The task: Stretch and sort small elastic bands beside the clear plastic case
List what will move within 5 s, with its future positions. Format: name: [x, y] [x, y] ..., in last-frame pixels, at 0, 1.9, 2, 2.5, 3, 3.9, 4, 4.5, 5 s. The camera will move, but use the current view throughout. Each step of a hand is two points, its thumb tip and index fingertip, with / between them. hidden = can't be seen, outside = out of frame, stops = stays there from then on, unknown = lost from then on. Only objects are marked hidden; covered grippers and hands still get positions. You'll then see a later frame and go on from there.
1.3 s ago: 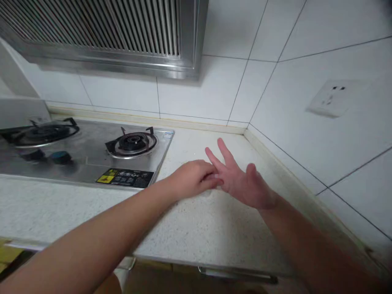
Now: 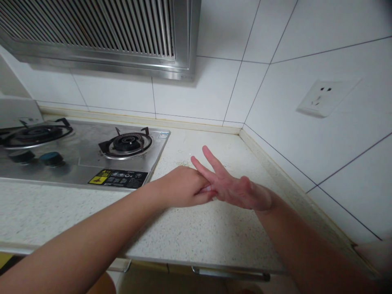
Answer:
left hand: [213, 196]/[203, 196] [212, 195]/[201, 192] [211, 195]/[201, 193] [209, 197]/[197, 193] [211, 193]/[205, 187] [214, 192]/[206, 186] [215, 191]/[203, 185] [207, 188]/[196, 187] [210, 186]/[201, 184]
right hand: [244, 176]/[205, 150] [251, 169]/[204, 148] [253, 172]/[204, 147] [252, 170]/[205, 149] [255, 169]/[207, 147] [247, 182]/[208, 146] [248, 181]/[209, 145] [240, 179]/[212, 145] [237, 173]/[210, 146]

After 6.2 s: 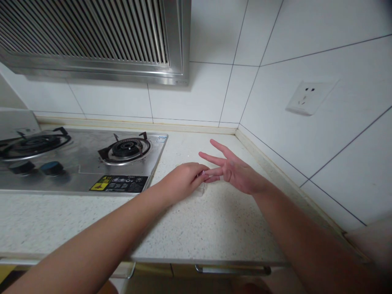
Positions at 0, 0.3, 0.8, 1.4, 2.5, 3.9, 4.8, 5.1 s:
small pale elastic band: [203, 173] [204, 172] [191, 161] [181, 161] [181, 161] [184, 166] [182, 161] hidden
left hand: [209, 175]/[210, 179] [208, 175]/[210, 177] [193, 160]/[196, 151] [180, 159]/[182, 158] [182, 158]/[183, 160] [184, 170]/[186, 168] [179, 159]/[182, 159] [188, 159]/[188, 160]
right hand: [224, 159]/[212, 141] [217, 158]/[211, 142] [219, 158]/[215, 147] [222, 161]/[218, 154] [222, 167]/[218, 160] [222, 169]/[217, 164] [221, 169]/[217, 163] [234, 148]/[221, 138]

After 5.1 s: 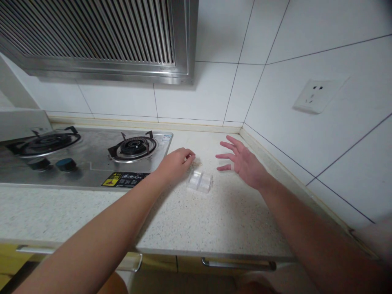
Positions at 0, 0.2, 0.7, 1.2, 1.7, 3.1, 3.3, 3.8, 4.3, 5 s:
left hand: [194, 157]/[194, 158] [214, 172]/[212, 166] [223, 183]/[216, 181] [222, 189]/[213, 177] [222, 184]/[210, 183] [217, 183]/[206, 185] [221, 188]/[211, 186] [222, 183]/[210, 186] [217, 181]/[208, 183] [214, 183]/[208, 183]
right hand: [241, 146]/[227, 137] [247, 144]/[226, 133] [247, 152]/[223, 133] [249, 160]/[222, 134] [242, 153]/[226, 132] [247, 153]/[228, 132] [247, 158]/[223, 135] [245, 155]/[225, 132] stops

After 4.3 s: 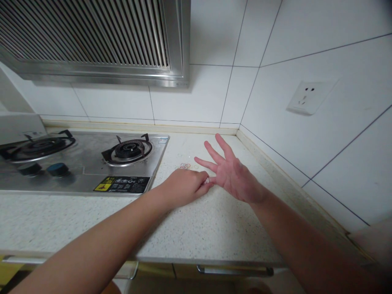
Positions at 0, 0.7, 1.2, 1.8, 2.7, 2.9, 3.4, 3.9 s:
small whitish elastic band: [207, 180] [206, 181] [208, 178] [209, 178] [211, 177] [208, 174] [185, 157] [182, 161]
left hand: [211, 184]/[202, 186] [208, 186]/[203, 186] [210, 183]/[201, 185] [214, 184]/[218, 181] [209, 182]/[216, 176] [208, 178]/[212, 176] [185, 157]/[186, 159] [180, 158]/[183, 157]
right hand: [234, 156]/[220, 134] [234, 157]/[215, 136] [237, 153]/[222, 132] [241, 152]/[222, 132] [235, 146]/[226, 131] [236, 147]/[226, 133] [230, 150]/[229, 139] [225, 159]/[224, 146]

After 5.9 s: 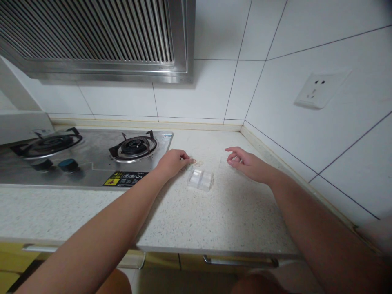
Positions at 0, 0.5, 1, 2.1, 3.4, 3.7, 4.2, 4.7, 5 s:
left hand: [193, 161]/[188, 162] [187, 157]/[187, 160] [188, 160]/[186, 162] [190, 167]/[191, 168] [187, 160]/[184, 161] [186, 159]/[185, 160] [184, 156]/[186, 158] [188, 158]/[186, 160] [188, 161]/[185, 161]

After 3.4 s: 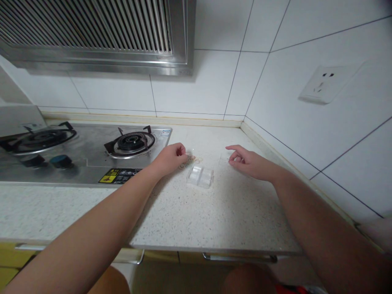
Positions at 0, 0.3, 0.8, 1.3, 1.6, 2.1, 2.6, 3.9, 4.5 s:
left hand: [186, 157]/[184, 157] [185, 155]/[184, 157] [184, 152]/[185, 154] [187, 154]/[186, 157] [188, 157]/[185, 157] [187, 158]/[180, 158] [189, 159]/[186, 159] [176, 168]/[194, 158] [184, 162]/[186, 162]

